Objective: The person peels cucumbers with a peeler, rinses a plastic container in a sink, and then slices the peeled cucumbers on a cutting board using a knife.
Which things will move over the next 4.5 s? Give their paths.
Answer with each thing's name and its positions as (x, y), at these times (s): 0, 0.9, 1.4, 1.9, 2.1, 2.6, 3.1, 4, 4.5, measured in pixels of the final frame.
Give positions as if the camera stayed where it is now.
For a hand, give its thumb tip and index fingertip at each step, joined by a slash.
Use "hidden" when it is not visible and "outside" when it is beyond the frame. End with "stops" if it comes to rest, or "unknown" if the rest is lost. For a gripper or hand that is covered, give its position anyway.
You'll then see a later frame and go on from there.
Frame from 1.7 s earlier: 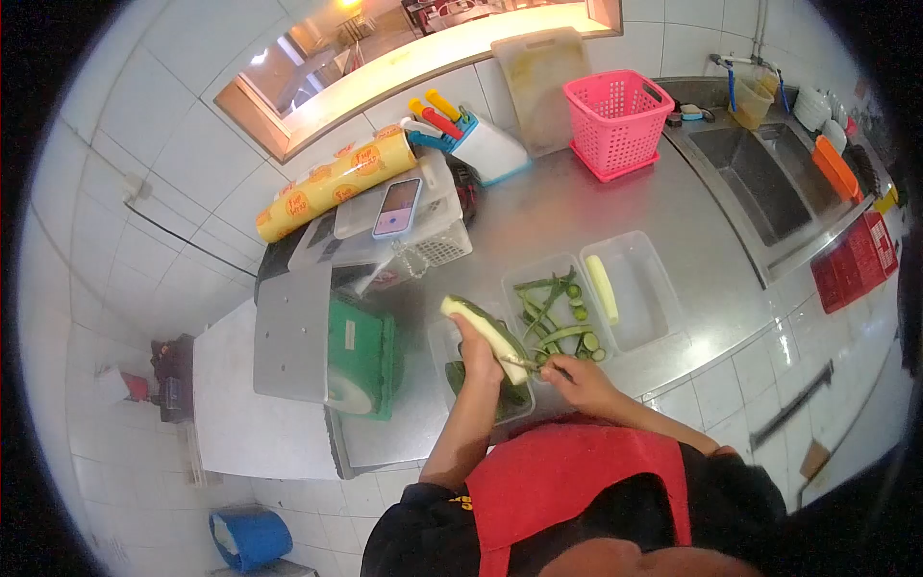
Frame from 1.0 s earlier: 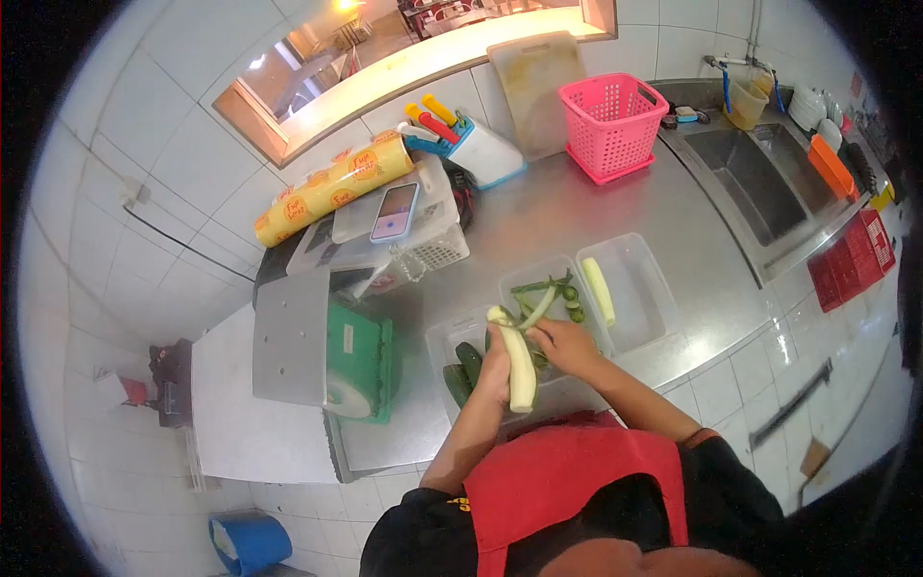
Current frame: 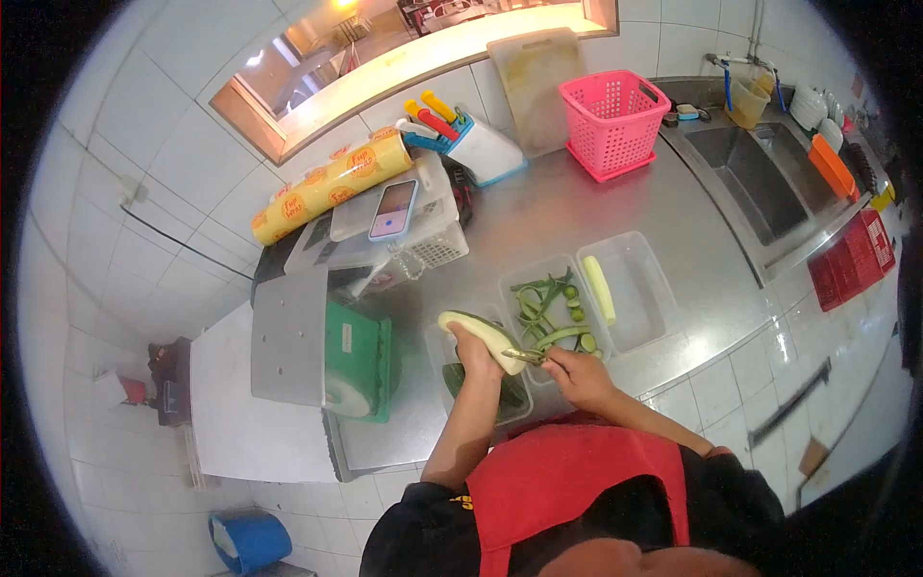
long pale peeled cucumber: (486, 336) (512, 359) (485, 341) (514, 359) (533, 369) (497, 338) (496, 337) (503, 342) (499, 336)
white and blue vegetable peeler: (547, 361) (553, 317) (534, 371) (531, 328) (535, 338) (544, 363) (533, 366) (551, 336) (538, 373)
left hand: (448, 320)/(481, 311) (493, 319)/(523, 329) (450, 315)/(485, 316) (492, 318)/(523, 329) (522, 326)/(549, 339) (464, 308)/(500, 308) (464, 305)/(495, 309) (484, 310)/(519, 312) (474, 309)/(506, 310)
right hand: (546, 363)/(552, 361) (550, 311)/(546, 317) (536, 373)/(543, 368) (533, 330)/(529, 323) (544, 312)/(543, 307) (548, 364)/(549, 364) (532, 371)/(541, 364) (556, 321)/(551, 339) (538, 376)/(545, 368)

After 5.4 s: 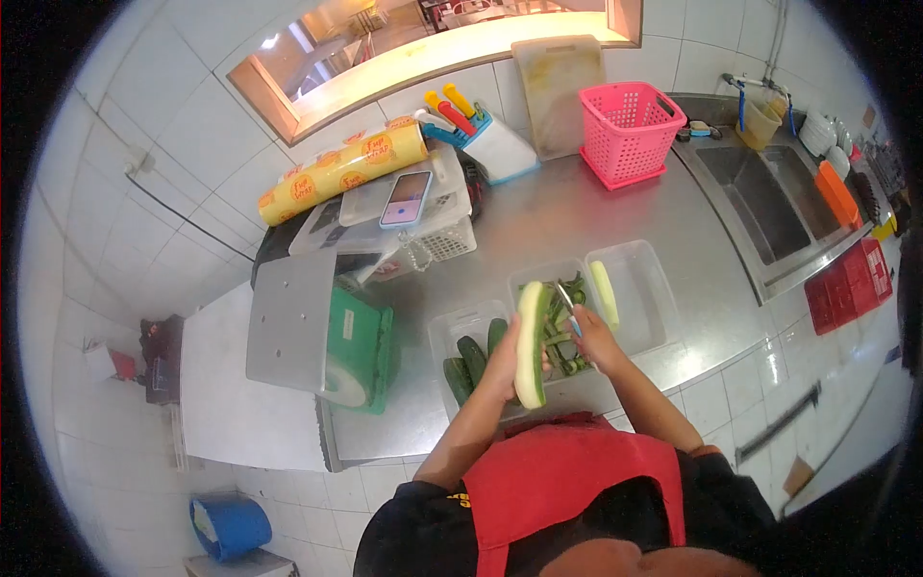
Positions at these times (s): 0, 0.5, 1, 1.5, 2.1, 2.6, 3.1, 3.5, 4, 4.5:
long pale peeled cucumber: (529, 345) (508, 330) (525, 350) (516, 342) (504, 336) (524, 359) (519, 352) (529, 353) (503, 339) (515, 349)
white and blue vegetable peeler: (571, 313) (550, 375) (545, 317) (569, 337) (543, 374) (537, 317) (549, 348) (565, 305) (548, 387) (533, 343)
left hand: (512, 312)/(545, 317) (483, 300)/(516, 305) (506, 315)/(536, 327) (498, 308)/(530, 319) (481, 305)/(514, 320) (505, 318)/(534, 333) (500, 318)/(529, 332) (516, 322)/(543, 333) (479, 309)/(514, 319) (495, 313)/(527, 328)
right hand: (576, 308)/(568, 325) (551, 378)/(554, 371) (548, 317)/(546, 310) (571, 325)/(563, 341) (546, 376)/(551, 370) (543, 315)/(548, 320) (549, 345)/(553, 347) (570, 301)/(572, 309) (551, 391)/(554, 385) (537, 345)/(540, 340)

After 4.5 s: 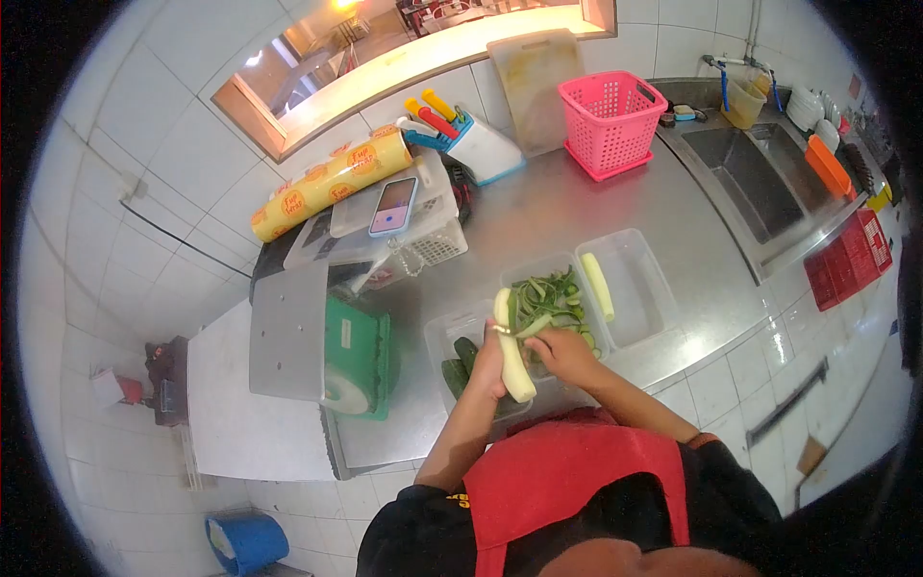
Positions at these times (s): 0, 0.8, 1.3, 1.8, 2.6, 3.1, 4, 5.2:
long pale peeled cucumber: (509, 346) (520, 347) (502, 339) (516, 351) (516, 346) (617, 285) (616, 295) (616, 295)
white and blue vegetable peeler: (526, 339) (555, 291) (543, 379) (537, 322) (552, 330) (646, 282) (623, 315) (530, 313)
thick curved cucumber: (491, 330) (491, 330) (491, 330) (491, 330) (491, 330) (491, 330) (471, 312) (527, 352)
left hand: (487, 312)/(519, 324) (501, 317)/(532, 327) (477, 309)/(510, 311) (495, 316)/(525, 328) (491, 323)/(522, 326) (471, 335)/(458, 334) (440, 303)/(467, 292) (505, 318)/(536, 329)
right hand: (529, 340)/(534, 336) (558, 285)/(558, 298) (547, 380)/(553, 377) (534, 327)/(541, 320) (541, 315)/(543, 332) (617, 304)/(630, 290) (622, 299)/(619, 310) (535, 316)/(541, 313)

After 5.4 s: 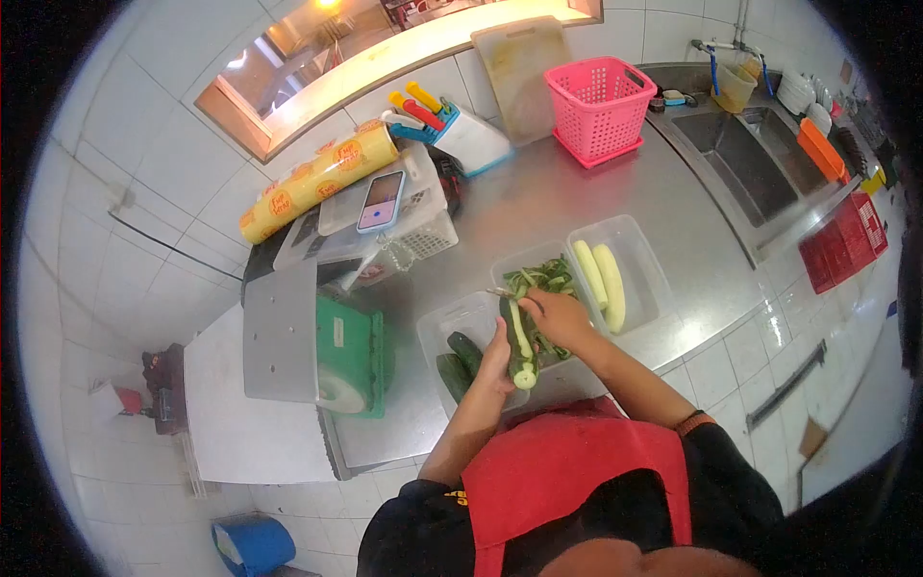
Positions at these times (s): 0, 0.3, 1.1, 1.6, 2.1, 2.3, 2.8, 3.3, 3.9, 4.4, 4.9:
white and blue vegetable peeler: (519, 299) (552, 294) (533, 338) (515, 312) (531, 340) (525, 359) (518, 329) (547, 286) (533, 324) (551, 313) (532, 357)
thick curved cucumber: (518, 343) (525, 346) (504, 339) (508, 345) (472, 322) (459, 318) (488, 335) (525, 350) (507, 354) (493, 338) (478, 326)
left hand: (496, 313)/(528, 322) (503, 318)/(537, 320) (475, 314)/(512, 313) (484, 312)/(521, 327) (447, 313)/(481, 304) (428, 322)/(459, 309) (463, 316)/(499, 316) (518, 316)/(551, 336) (494, 320)/(522, 329) (472, 313)/(512, 316) (443, 316)/(482, 310)
right hand: (525, 299)/(535, 301) (552, 277)/(546, 300) (534, 343)/(542, 340) (517, 311)/(524, 311) (535, 336)/(541, 344) (526, 361)/(536, 362) (518, 331)/(526, 330) (547, 280)/(553, 289) (531, 327)/(537, 325) (552, 297)/(537, 317) (534, 361)/(541, 356)

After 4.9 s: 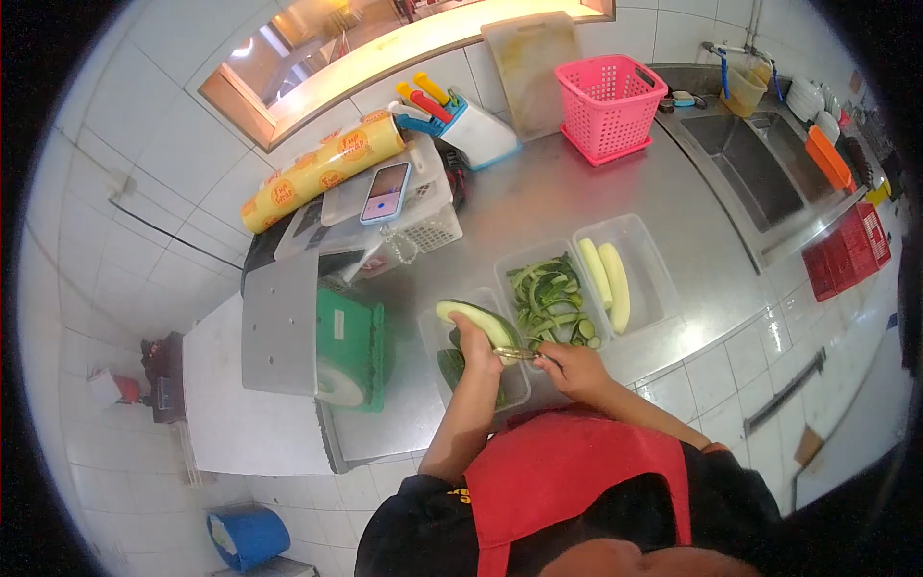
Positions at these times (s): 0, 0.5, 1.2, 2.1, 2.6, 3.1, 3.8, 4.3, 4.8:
white and blue vegetable peeler: (535, 355) (533, 310) (540, 315) (520, 339) (516, 317) (540, 302) (545, 355) (530, 338) (543, 328)
thick curved cucumber: (483, 323) (528, 353) (518, 355) (473, 321) (502, 336) (525, 365) (493, 329) (496, 313) (484, 301)
left hand: (446, 311)/(486, 306) (500, 316)/(538, 331) (503, 315)/(523, 326) (437, 310)/(473, 303) (481, 302)/(512, 312) (518, 327)/(544, 348) (461, 310)/(496, 306) (477, 303)/(504, 304) (480, 297)/(509, 312)
right hand: (537, 359)/(545, 354) (538, 307)/(538, 309) (541, 317)/(548, 319) (519, 343)/(533, 340) (519, 315)/(526, 318) (538, 298)/(539, 304) (545, 360)/(551, 353) (535, 342)/(545, 339) (541, 325)/(541, 339)

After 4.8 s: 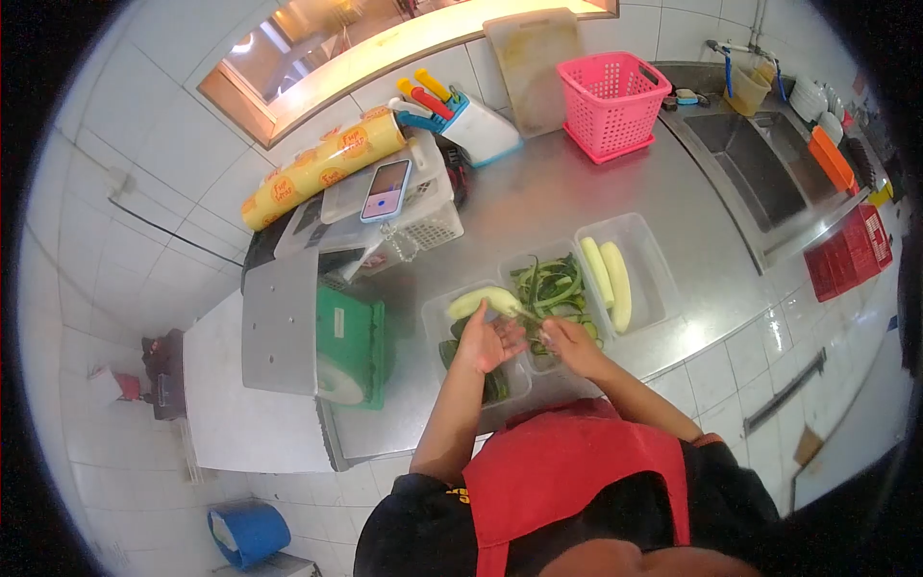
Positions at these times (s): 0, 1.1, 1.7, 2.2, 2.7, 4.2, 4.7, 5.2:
white and blue vegetable peeler: (544, 327) (532, 346) (559, 305) (531, 337) (534, 290) (533, 298) (546, 306) (547, 320)
thick curved cucumber: (485, 300) (497, 326) (524, 340) (506, 340) (537, 355) (518, 343) (516, 350) (504, 333)
left hand: (481, 295)/(510, 311) (468, 300)/(499, 305) (506, 309)/(539, 323) (486, 312)/(518, 327) (526, 331)/(553, 337) (501, 324)/(527, 336) (508, 339)/(514, 329) (481, 310)/(514, 311)
right hand: (542, 325)/(542, 339) (533, 353)/(546, 345) (561, 290)/(552, 312) (532, 341)/(531, 329) (538, 291)/(533, 301) (536, 300)/(538, 300) (554, 304)/(551, 310) (550, 325)/(546, 322)

